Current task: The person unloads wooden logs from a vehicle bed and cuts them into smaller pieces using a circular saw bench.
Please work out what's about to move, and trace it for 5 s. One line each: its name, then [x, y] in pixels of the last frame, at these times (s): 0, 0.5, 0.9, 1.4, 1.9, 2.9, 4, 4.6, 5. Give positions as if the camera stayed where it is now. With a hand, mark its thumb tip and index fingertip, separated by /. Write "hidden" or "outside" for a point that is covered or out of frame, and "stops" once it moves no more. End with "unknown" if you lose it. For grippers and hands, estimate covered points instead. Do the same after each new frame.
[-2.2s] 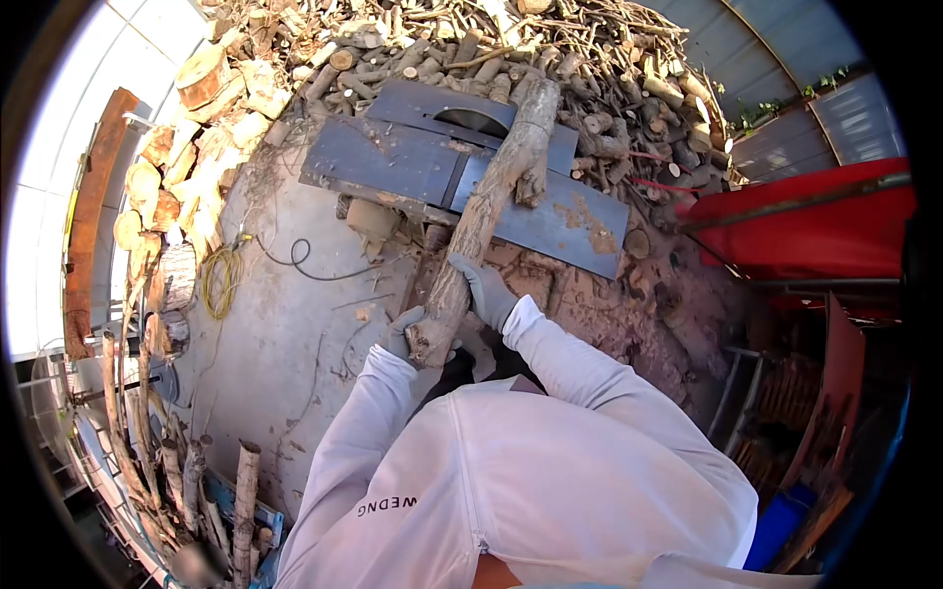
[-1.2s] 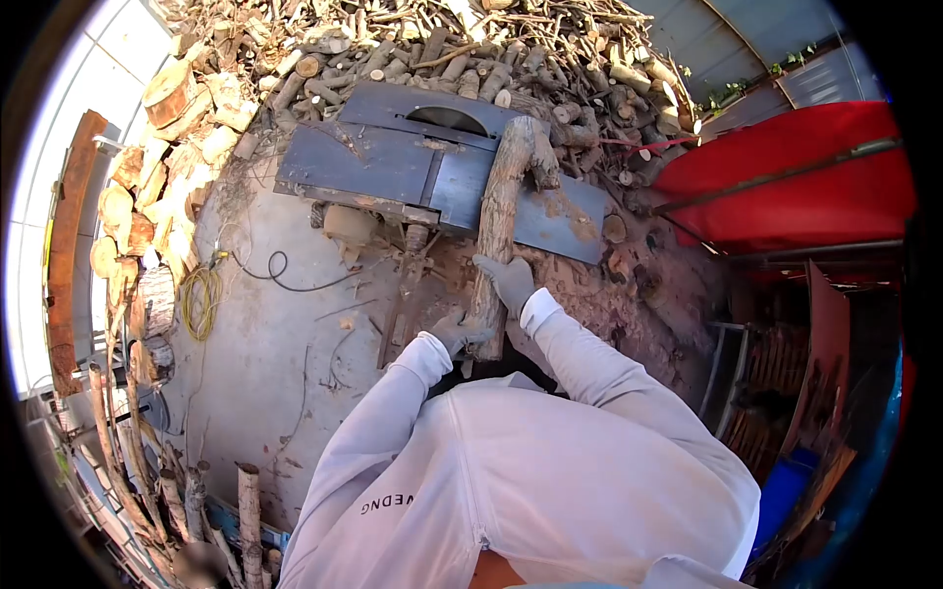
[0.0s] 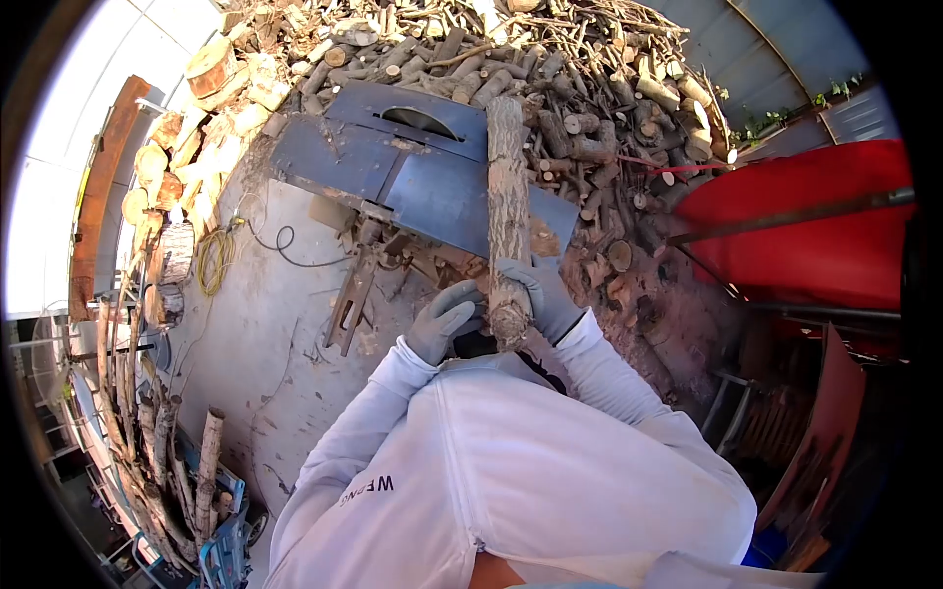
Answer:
thick log with rough bark: [508, 218] [544, 293] [569, 286] [595, 212] [579, 155] [558, 144] [537, 134] [530, 132] [526, 129]
left hand: [472, 308]/[480, 288] [551, 316]/[553, 309] [578, 310]/[574, 304] [634, 248]/[624, 237] [528, 355]/[510, 357] [527, 420]/[512, 422] [541, 426]/[527, 430] stops
right hand: [508, 269]/[502, 254] [591, 369]/[562, 366] [580, 399]/[629, 349] [664, 300]/[672, 256] [660, 218]/[655, 175] [639, 196]/[635, 162] [622, 184]/[619, 155] [611, 181]/[609, 151] [606, 176]/[605, 148]

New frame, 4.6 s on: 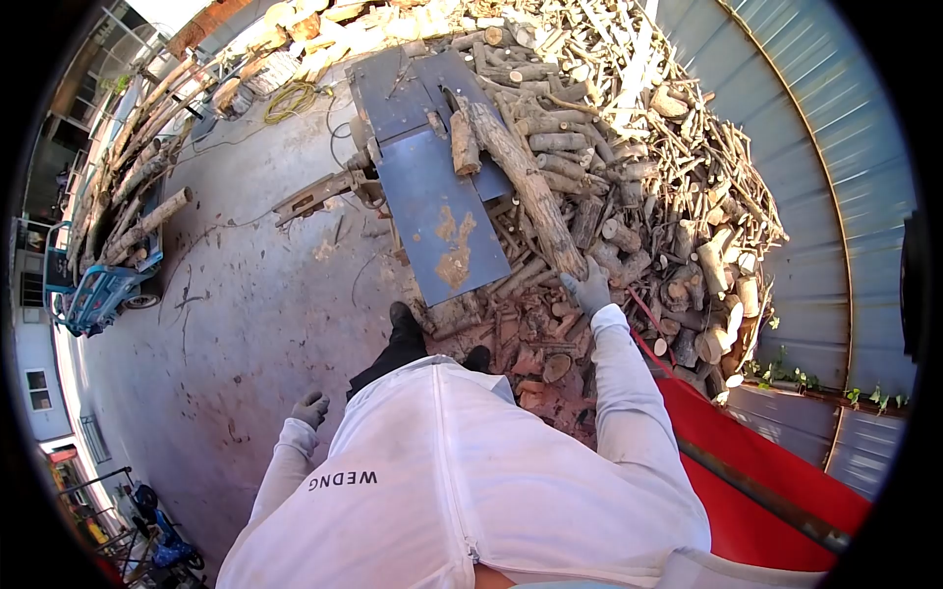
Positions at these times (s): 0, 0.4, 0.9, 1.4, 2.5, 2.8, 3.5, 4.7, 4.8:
thick log with rough bark: [528, 183] [526, 178] [522, 172] [516, 160] [437, 257] [332, 179] [373, 303] [432, 158] [433, 156]
left hand: [327, 397]/[320, 393] [326, 400]/[320, 396] [326, 404]/[320, 400] [324, 406]/[318, 402] [312, 340]/[309, 330] [266, 339]/[267, 330] [264, 313]/[269, 304] [356, 221]/[370, 217] [355, 222]/[368, 217]
right hand: [563, 278]/[589, 255] [560, 270]/[588, 250] [556, 262]/[582, 243] [543, 245]/[573, 226] [453, 375]/[455, 358] [345, 232]/[346, 225] [342, 377]/[343, 363] [348, 175]/[350, 193] [350, 174]/[350, 191]

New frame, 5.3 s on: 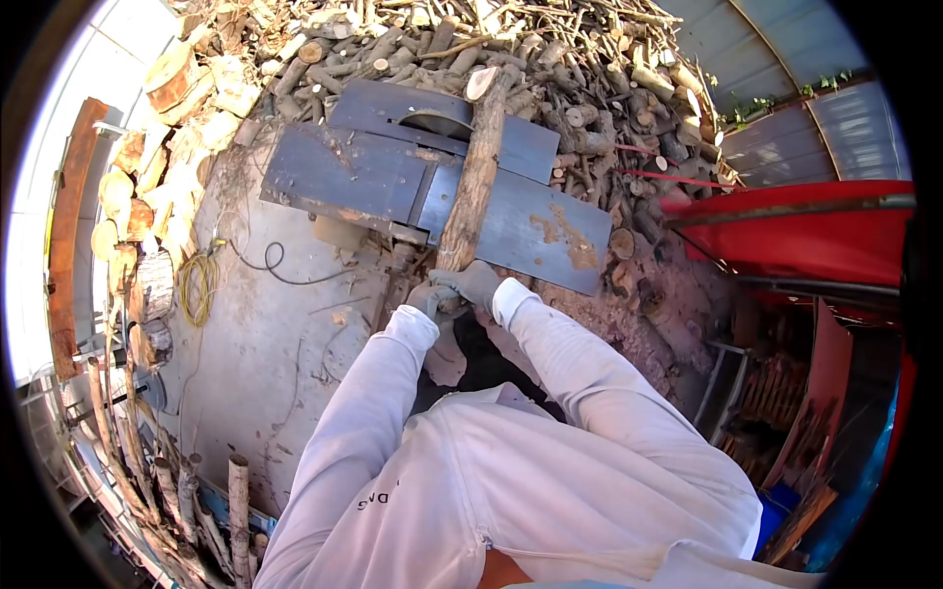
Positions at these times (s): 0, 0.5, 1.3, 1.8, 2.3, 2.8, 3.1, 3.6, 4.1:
thick log with rough bark: [476, 177] [464, 174] [454, 173] [475, 234] [524, 173] [512, 160] [503, 152] [492, 149] [481, 149]
left hand: [450, 286]/[452, 277] [437, 287]/[438, 278] [433, 294]/[436, 280] [460, 339]/[465, 321] [464, 290]/[452, 274] [361, 426]/[351, 423] [364, 431]/[357, 429] [367, 434]/[360, 431] [370, 437]/[363, 432]
right hand: [436, 276]/[448, 289] [423, 274]/[432, 282] [411, 271]/[432, 283] [452, 321]/[463, 305] [505, 215]/[536, 218] [494, 214]/[511, 220] [488, 205]/[510, 202] [474, 205]/[495, 199] [462, 203]/[481, 198]

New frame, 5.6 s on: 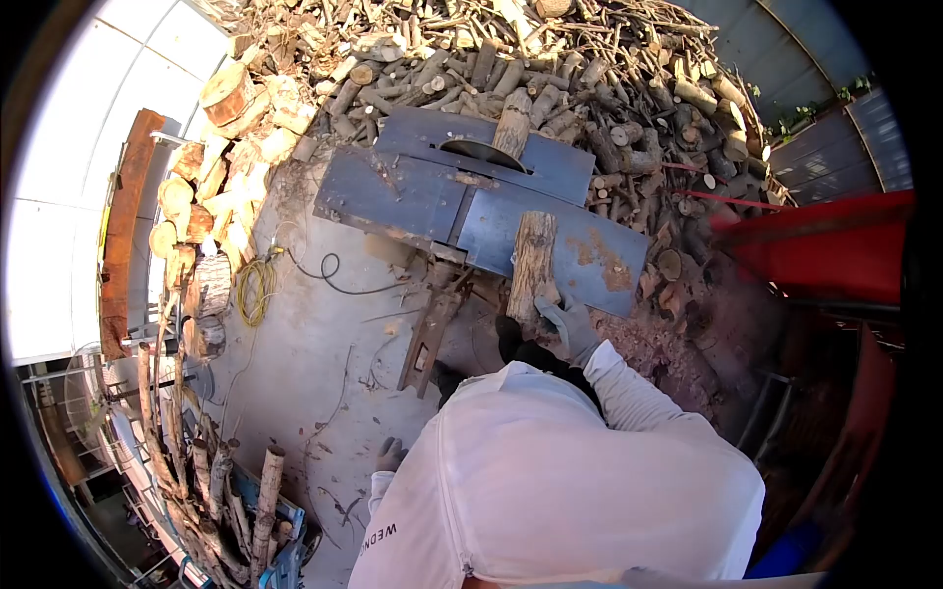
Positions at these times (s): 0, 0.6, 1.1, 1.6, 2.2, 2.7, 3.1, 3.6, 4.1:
thick log with rough bark: [532, 268] [517, 102] hidden hidden hidden hidden hidden hidden hidden
long bent forked branch: hidden hidden hidden [207, 545] [207, 545] [207, 545] [214, 558] [212, 561] [199, 565]
left hand: [398, 440]/[390, 436] [394, 453]/[386, 449] [427, 505]/[425, 501] [443, 558]/[443, 555] [390, 583]/[394, 579] [241, 571]/[241, 571] [206, 550]/[216, 555] [202, 554]/[202, 552] [196, 565]/[194, 558]
right hand: [540, 297]/[539, 290] [523, 114]/[537, 93] [420, 464]/[412, 440] [362, 533]/[349, 519] [291, 544]/[284, 530] [255, 519]/[248, 506] [277, 526]/[278, 515] [260, 526]/[256, 515] [218, 582]/[201, 578]

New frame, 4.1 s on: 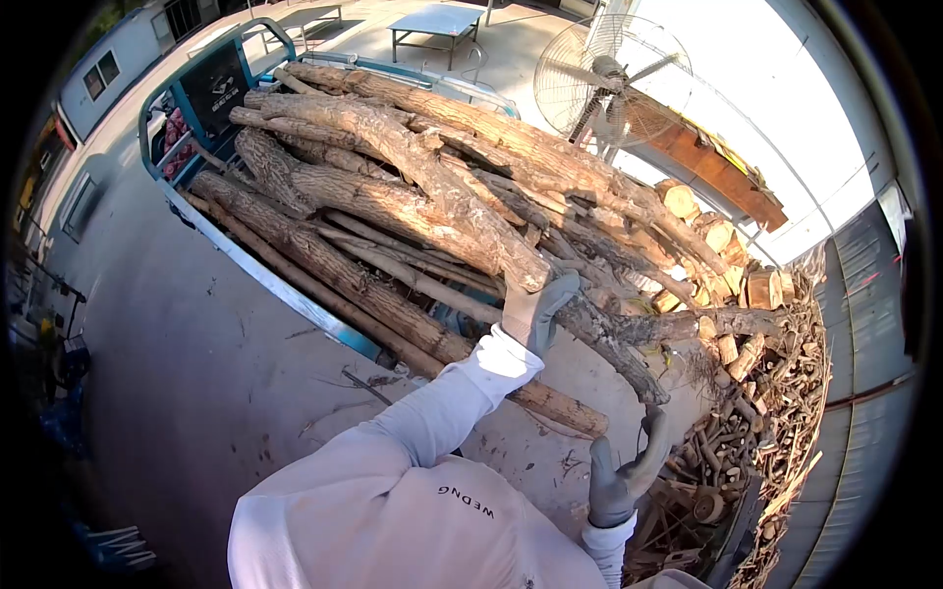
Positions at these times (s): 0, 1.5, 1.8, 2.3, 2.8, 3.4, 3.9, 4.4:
long bent forked branch: [474, 218] outside outside [713, 587] [717, 584] [718, 573] outside [706, 588]
left hand: [559, 280]/[547, 257] [626, 568]/[643, 553] [645, 571]/[650, 558] [669, 585]/[674, 572] [669, 585]/[674, 571] [672, 583]/[679, 569] [666, 571]/[671, 554] [670, 573]/[676, 559]
right hand: [610, 438]/[663, 413] outside outside/[694, 586] [709, 585]/[710, 580] [717, 582]/[717, 578] [718, 576]/[724, 572] [721, 588]/[719, 583] outside/[713, 585]

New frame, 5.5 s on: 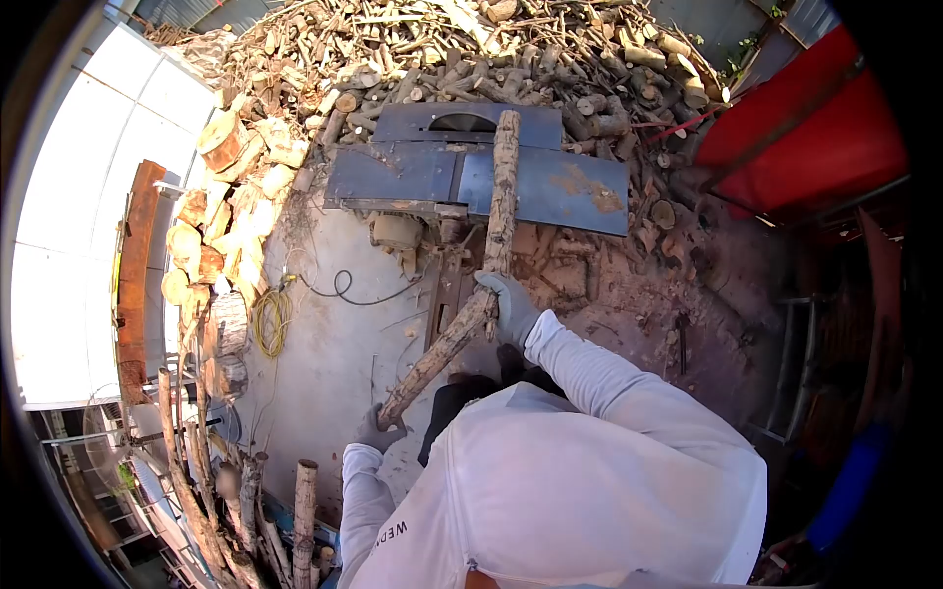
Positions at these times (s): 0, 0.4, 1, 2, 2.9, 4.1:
long bent forked branch: [497, 265] [531, 225] [481, 220] [507, 216] [439, 235] [483, 176]
left hand: [401, 430]/[382, 406] [427, 357]/[409, 339] [384, 345]/[367, 327] [413, 344]/[397, 323] [368, 354]/[354, 338] [442, 272]/[427, 253]
right hand: [484, 278]/[476, 273] [523, 220]/[526, 219] [473, 214]/[468, 225] [501, 212]/[494, 221] [428, 225]/[429, 226] [422, 245]/[419, 244]

